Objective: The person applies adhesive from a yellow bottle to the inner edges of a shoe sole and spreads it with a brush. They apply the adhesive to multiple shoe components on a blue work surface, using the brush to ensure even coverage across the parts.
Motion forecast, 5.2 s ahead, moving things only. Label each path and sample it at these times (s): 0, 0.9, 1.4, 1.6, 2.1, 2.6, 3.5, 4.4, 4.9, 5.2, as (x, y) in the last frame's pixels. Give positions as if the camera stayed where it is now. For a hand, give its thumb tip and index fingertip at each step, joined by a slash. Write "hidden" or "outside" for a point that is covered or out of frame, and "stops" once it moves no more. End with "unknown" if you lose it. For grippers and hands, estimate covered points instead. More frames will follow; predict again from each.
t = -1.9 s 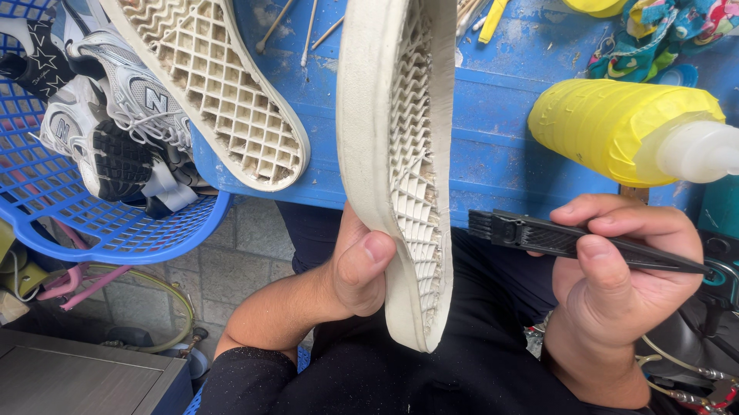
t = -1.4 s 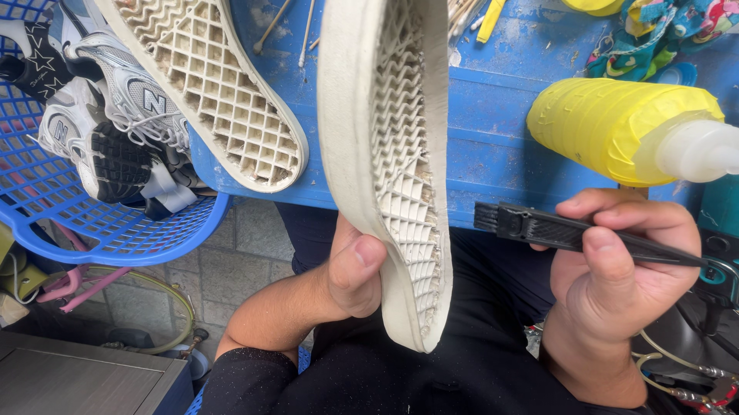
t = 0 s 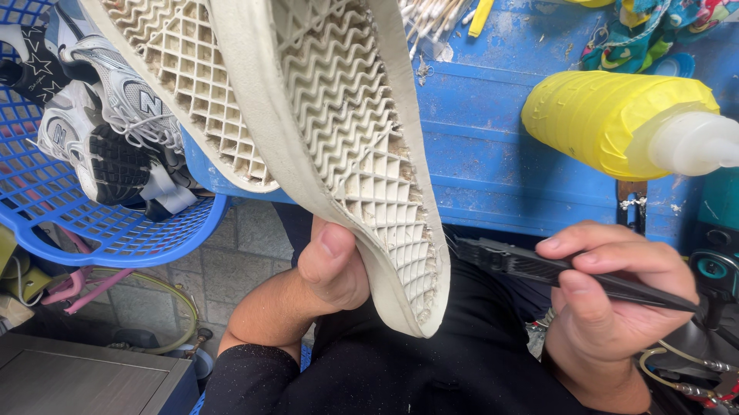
cream rubber shoe sole: (346, 133) (280, 166) (253, 200) (250, 221) (241, 216) (227, 251) (220, 277) (246, 310) (261, 319) (266, 329)
small black brush: (566, 274) (549, 289) (601, 295) (573, 299) (600, 269) (537, 285) (571, 248) hidden hidden hidden
yellow adhesive squeeze bottle: (624, 123) (624, 123) (624, 123) (624, 123) (624, 123) (624, 123) (624, 123) (652, 207) stops
left hand: (339, 235)/(397, 155) (321, 275)/(395, 172) (299, 314)/(379, 167) (289, 332)/(368, 162) (271, 397)/(300, 134) (272, 293)/(265, 125) (343, 140)/(432, 172) (441, 315)/(350, 107) (452, 320)/(360, 129) (444, 316)/(363, 140)
right hand: (567, 272)/(589, 265) (540, 283)/(564, 272) (605, 291)/(635, 284) (572, 296)/(596, 286) (642, 268)/(627, 262) (481, 323)/(496, 205) (685, 236)/(532, 169) (656, 256)/(718, 167) (649, 243)/(693, 167) (657, 241)/(679, 173)

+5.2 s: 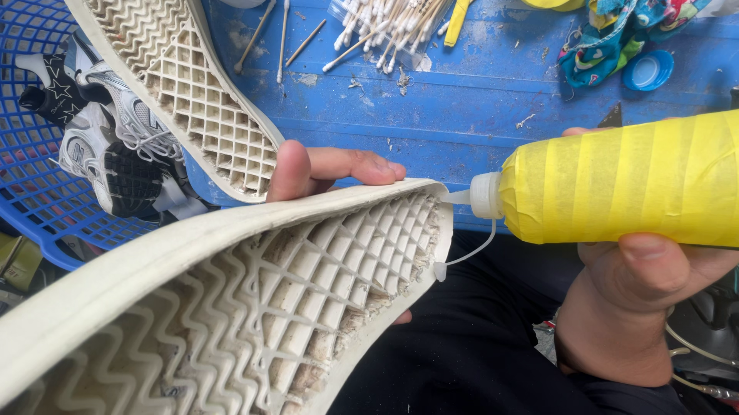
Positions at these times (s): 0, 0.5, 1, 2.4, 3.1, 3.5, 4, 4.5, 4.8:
cream rubber shoe sole: (225, 311) (248, 313) (285, 313) (255, 309) (208, 277) (238, 287) (247, 276) (259, 280) (271, 290)
small black brush: hidden hidden hidden (539, 254) (561, 238) (611, 251) (564, 246) (575, 239) (579, 238)
yellow adhesive squeeze bottle: (618, 183) (613, 188) (608, 191) (591, 133) (618, 122) stops
left hand: (403, 297)/(314, 134) (385, 290)/(335, 165) (355, 262)/(351, 176) (304, 176)/(369, 149) (304, 116)/(410, 181) (323, 143)/(398, 178) (354, 137)/(426, 191) (370, 140)/(437, 205) (377, 147)/(434, 198)
right hand: (631, 222)/(647, 153) (625, 226)/(642, 162) (619, 230)/(635, 164) (639, 125)/(530, 132) (646, 182)/(560, 192) (724, 270)/(630, 218) (536, 241)/(561, 221) (543, 229)/(561, 215) (544, 231)/(568, 217)

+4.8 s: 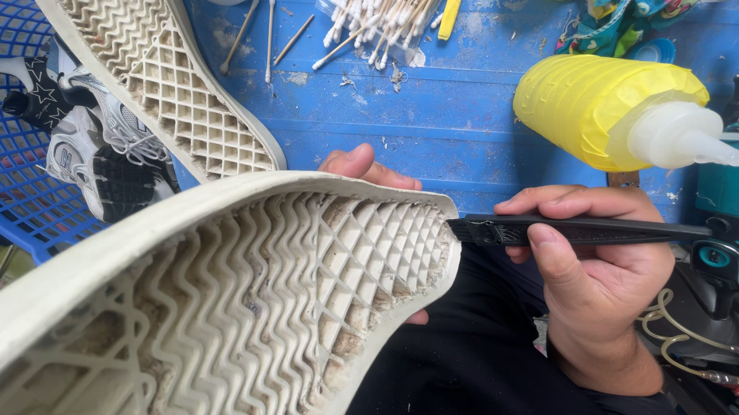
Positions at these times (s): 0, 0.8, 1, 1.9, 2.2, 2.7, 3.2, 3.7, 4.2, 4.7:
cream rubber shoe sole: (260, 294) (243, 287) (234, 289) (244, 296) (244, 305) (330, 307) (348, 302) (353, 298) (378, 283) (387, 289)
small black brush: (574, 231) (574, 244) (614, 238) (592, 251) (605, 237) (587, 248) (584, 244) (594, 241) (575, 238) (563, 233)
left hand: (363, 144)/(425, 193) (351, 147)/(422, 194) (341, 145)/(410, 187) (336, 153)/(409, 183) (330, 162)/(399, 186) (448, 299)/(359, 224) (443, 303)/(384, 253) (419, 279)/(372, 255) (434, 261)/(382, 257) (435, 254)/(390, 278)
right hand: (538, 224)/(562, 209) (535, 230)/(570, 220) (583, 228)/(621, 216) (554, 235)/(595, 221) (566, 224)/(604, 213) (554, 233)/(595, 219) (547, 224)/(593, 216) (563, 220)/(608, 213) (545, 213)/(586, 210) (537, 208)/(575, 206)

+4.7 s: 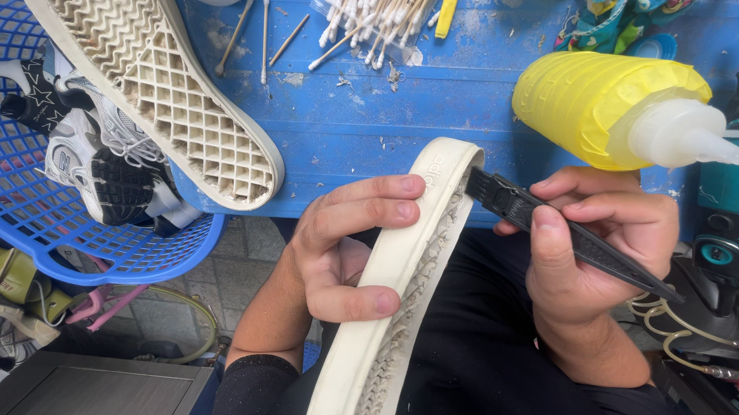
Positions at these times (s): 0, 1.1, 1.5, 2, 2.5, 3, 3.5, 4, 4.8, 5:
cream rubber shoe sole: (390, 294) (383, 283) (388, 283) (392, 278) (377, 272) (369, 266) (359, 262) (388, 261) (377, 240) (370, 222)
small black brush: (574, 235) (604, 245) (567, 237) (578, 246) (594, 257) (598, 256) (551, 248) (526, 227) (527, 222) (538, 210)
left hand: (440, 256)/(394, 285) (436, 252)/(382, 275) (439, 250)/(390, 275) (439, 245)/(393, 276) (434, 244)/(384, 267) (421, 240)/(366, 262) (343, 211)/(356, 165) (356, 222)/(389, 157) (308, 249)/(373, 177) (305, 245)/(383, 161)
right hand: (547, 209)/(587, 206) (576, 219)/(617, 213) (542, 215)/(581, 207) (553, 225)/(594, 214) (574, 236)/(606, 224) (592, 236)/(600, 237) (521, 222)/(505, 185) (478, 201)/(493, 153) (477, 209)/(473, 187) (653, 173)/(500, 121)

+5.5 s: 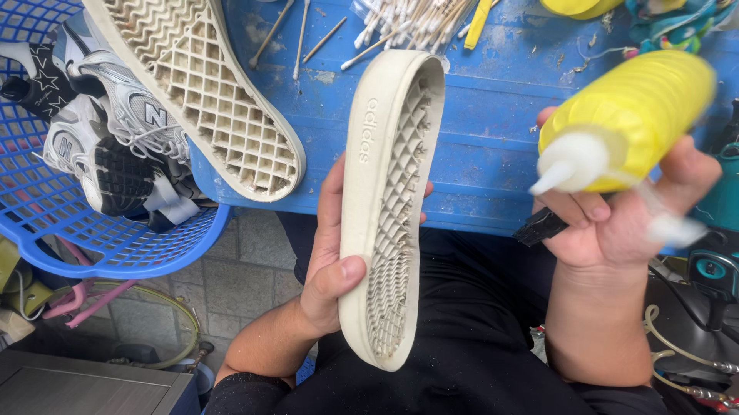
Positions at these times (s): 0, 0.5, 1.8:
cream rubber shoe sole: (390, 210) (416, 219) (416, 215)
small black brush: (540, 226) (618, 214) (683, 236)
yellow adhesive squeeze bottle: (626, 124) (624, 150) (623, 167)
left hand: (360, 261)/(361, 141) (386, 271)/(391, 167) (381, 272)/(389, 165)
right hand: (702, 145)/(610, 108) (652, 198)/(639, 128) (629, 208)/(652, 143)

